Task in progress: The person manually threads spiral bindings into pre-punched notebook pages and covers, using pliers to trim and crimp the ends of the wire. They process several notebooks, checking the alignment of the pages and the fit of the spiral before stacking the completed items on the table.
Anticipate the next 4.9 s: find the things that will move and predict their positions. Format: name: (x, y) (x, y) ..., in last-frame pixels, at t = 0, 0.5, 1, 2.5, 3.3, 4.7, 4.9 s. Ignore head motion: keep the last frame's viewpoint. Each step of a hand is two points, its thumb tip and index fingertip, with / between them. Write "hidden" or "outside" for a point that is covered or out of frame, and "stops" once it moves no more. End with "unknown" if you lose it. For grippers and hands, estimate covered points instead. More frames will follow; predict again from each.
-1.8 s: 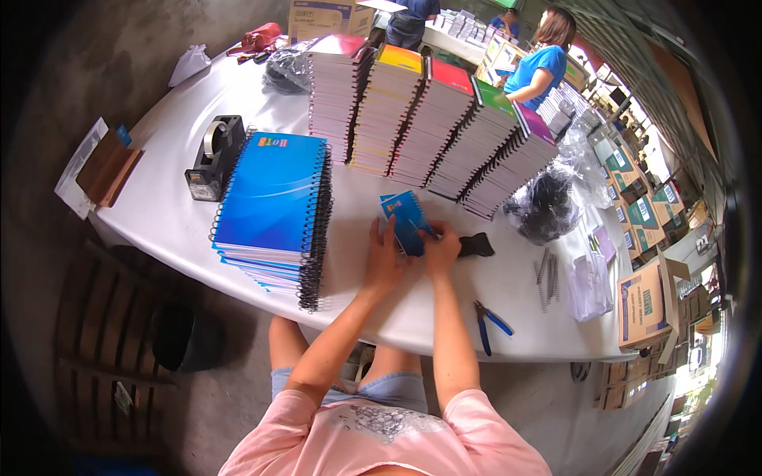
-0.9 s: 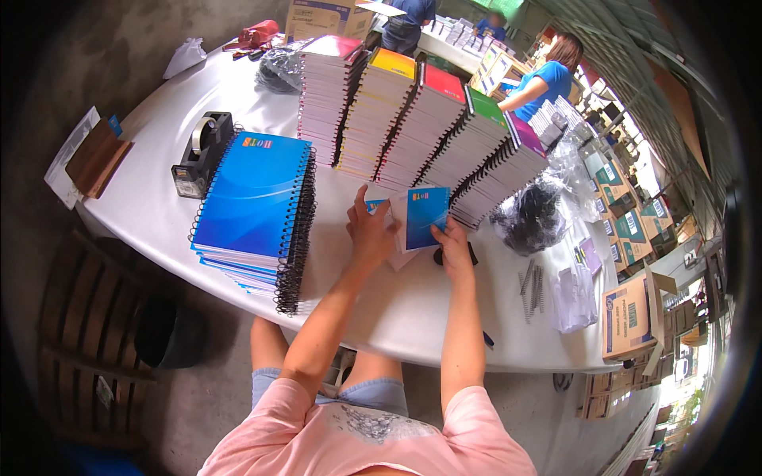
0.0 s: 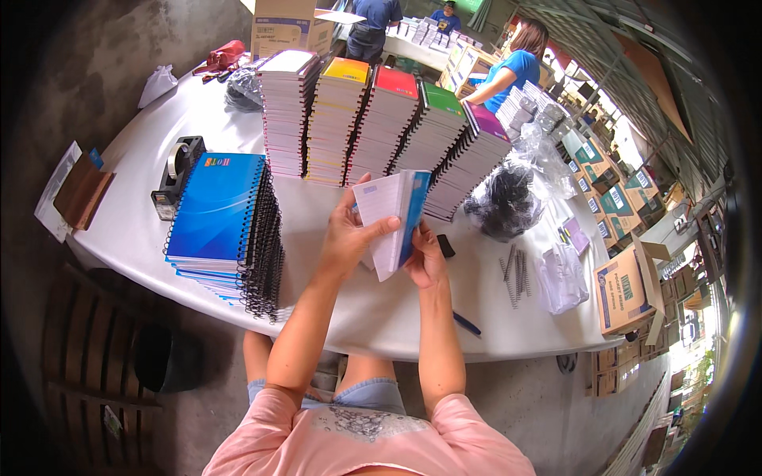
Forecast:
small blue notebook: (407, 220) (401, 220) (407, 222) (390, 302) (388, 327) (387, 310) (386, 311)
small blue notebook: hidden hidden (389, 212) (364, 232) stops
black wire spiral: hidden hidden hidden (521, 275) (416, 338) (436, 340) (437, 322)
left hand: (399, 220)/(370, 179) (375, 215)/(332, 178) (387, 217)/(351, 184) (388, 333)/(403, 289) (366, 346)/(399, 311) (415, 326)/(395, 301) (414, 328)/(395, 303)
right hand: (417, 232)/(407, 212) (408, 233)/(402, 219) (407, 239)/(398, 220) (510, 292)/(517, 287) (407, 354)/(413, 325) (426, 325)/(425, 305) (425, 326)/(430, 309)

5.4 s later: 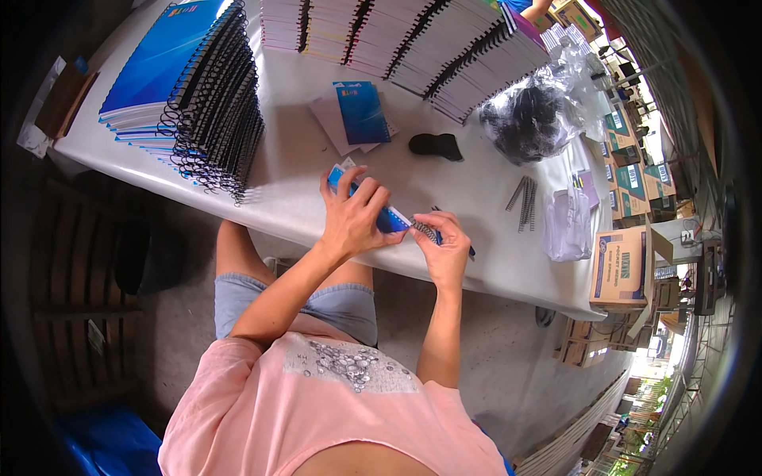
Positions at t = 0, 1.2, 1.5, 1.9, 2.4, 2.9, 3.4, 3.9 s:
small blue notebook: (371, 202) (379, 211) (372, 210) (379, 220) (366, 210) (364, 204) (364, 196) (365, 195)
blue-handled pliers: (458, 236) (458, 236) (458, 236) (458, 236) (458, 236) (478, 239) (439, 232) (437, 228)
black rubber pad: (436, 146) (437, 146) (451, 176) (425, 228) (417, 163) stops
black wire spiral: (426, 232) (439, 255) (425, 255) (421, 258) (420, 218) (435, 214) (432, 202) (440, 200)
left hand: (400, 229)/(383, 197) (405, 239)/(384, 205) (402, 239)/(376, 210) (402, 246)/(380, 214) (402, 222)/(387, 205) (409, 211)/(413, 199) (412, 202)/(409, 193) (410, 202)/(412, 193)
right hand: (413, 230)/(419, 215) (447, 158)/(442, 139) (456, 179)/(452, 168) (423, 229)/(421, 222) (450, 225)/(477, 203) (461, 247)/(488, 237) (425, 245)/(447, 221) (425, 240)/(445, 220)

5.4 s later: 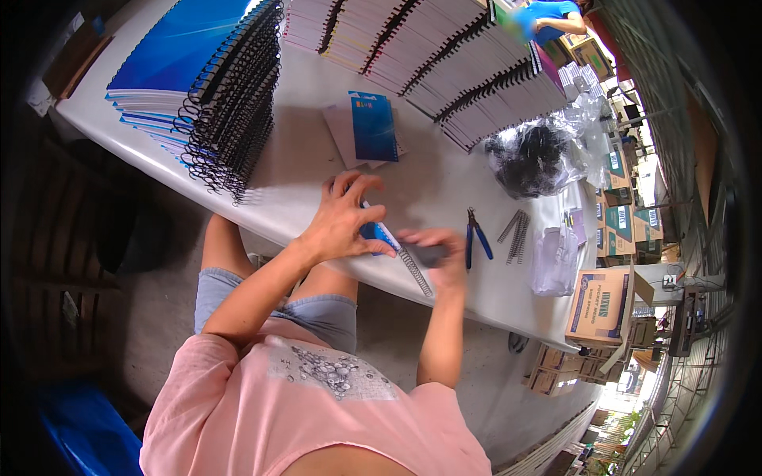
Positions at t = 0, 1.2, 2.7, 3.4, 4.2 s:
small blue notebook: (375, 230) (377, 232) (391, 212) (409, 189) (435, 233)
blue-handled pliers: (475, 236) (475, 236) (467, 240) (402, 255) hidden
black rubber pad: (425, 252) (405, 213) (388, 167) stops
black wire spiral: (413, 269) (392, 246) (398, 205) (415, 194) (461, 194)
left hand: (390, 257)/(373, 223) (378, 252)/(368, 206) (377, 205)/(369, 194) (385, 213)/(378, 205) (359, 248)/(331, 247)
right hand: (435, 246)/(435, 233) (404, 233)/(394, 218) (461, 250)/(478, 237) (393, 266)/(406, 236) (482, 214)/(529, 145)

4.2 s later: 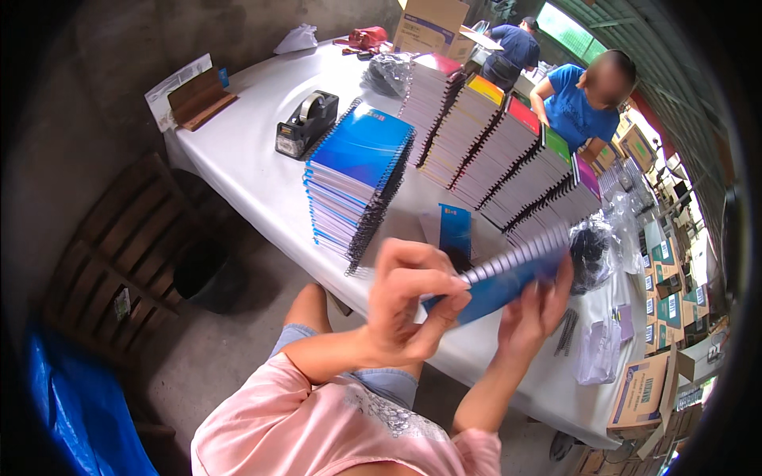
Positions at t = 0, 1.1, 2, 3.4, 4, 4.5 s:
small blue notebook: (500, 278) (364, 145) stops
small blue notebook: (455, 230) (453, 233) (513, 230) (432, 315) (431, 309) (437, 309)
black wire spiral: (512, 258) (333, 127) stops
black wire spiral: hidden hidden hidden (568, 318) (507, 337) (486, 331)
left hand: (462, 287)/(458, 272) (440, 261)/(428, 230) (452, 238)/(445, 211) (461, 331)/(455, 311) (460, 323)/(451, 305) (465, 327)/(452, 305)
right hand: (527, 282)/(560, 240) (463, 236)/(484, 235) (509, 236)/(515, 228) (551, 320)/(566, 312) (498, 324)/(498, 311) (478, 326)/(481, 315)

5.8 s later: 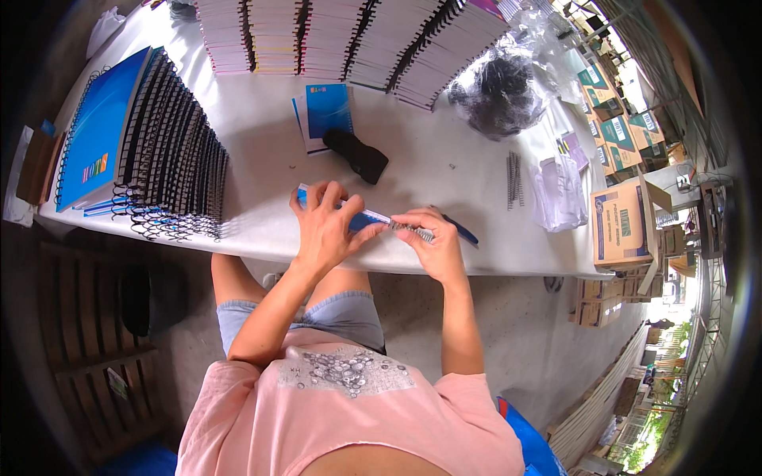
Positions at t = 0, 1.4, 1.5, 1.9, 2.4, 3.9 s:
small blue notebook: (348, 212) (347, 221) (350, 220) (355, 222) (356, 223) (360, 200)
blue-handled pliers: (458, 228) (458, 228) (458, 228) (458, 228) (458, 228) (426, 225)
black rubber pad: (356, 156) (394, 226) (425, 234) (402, 207) (378, 230) (367, 168)
black wire spiral: (413, 230) (412, 253) (421, 251) (404, 249) (390, 241) (367, 189)
left hand: (382, 228)/(356, 210) (378, 243)/(350, 220) (381, 241)/(353, 218) (376, 236)/(347, 209) (372, 239)/(341, 196) (336, 190)/(279, 152)
right hand: (400, 225)/(398, 214) (405, 224)/(396, 216) (403, 226)/(397, 221) (404, 216)/(390, 205) (391, 211)/(377, 199) (420, 230)/(431, 207)

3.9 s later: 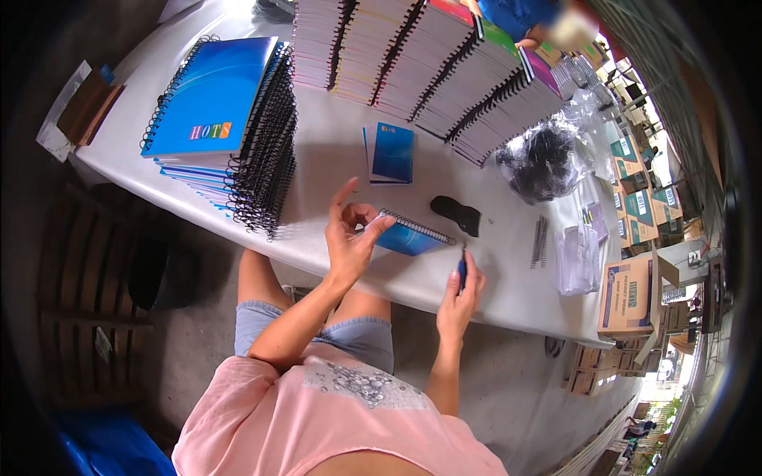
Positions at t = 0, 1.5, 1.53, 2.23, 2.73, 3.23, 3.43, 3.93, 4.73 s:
small blue notebook: (411, 236) (431, 225) (436, 230) (215, 92) (208, 97) stops
small blue notebook: (393, 152) (393, 152) (393, 152) (393, 152) (393, 152) (417, 152) (412, 190) (421, 244) (403, 243)
blue-handled pliers: (462, 269) (470, 278) (477, 284) (478, 290) stops
black wire spiral: (419, 227) (435, 205) (439, 210) (167, 95) (254, 99) stops
black wire spiral: hidden hidden hidden hidden hidden hidden hidden (538, 229) (482, 250)
left hand: (391, 222)/(347, 176) (388, 211)/(356, 175) (389, 215)/(359, 179) (185, 132)/(169, 97) (234, 373)/(193, 320) (398, 202)/(372, 167) (414, 237)/(403, 188) (426, 260)/(407, 227) (416, 260)/(398, 236)
right hand: (455, 273)/(467, 254) (461, 275)/(475, 256) (462, 270)/(475, 248) outside (415, 119)/(450, 108) (408, 163)/(428, 148) (415, 210)/(427, 192) (516, 229)/(534, 224) (474, 239)/(473, 225)

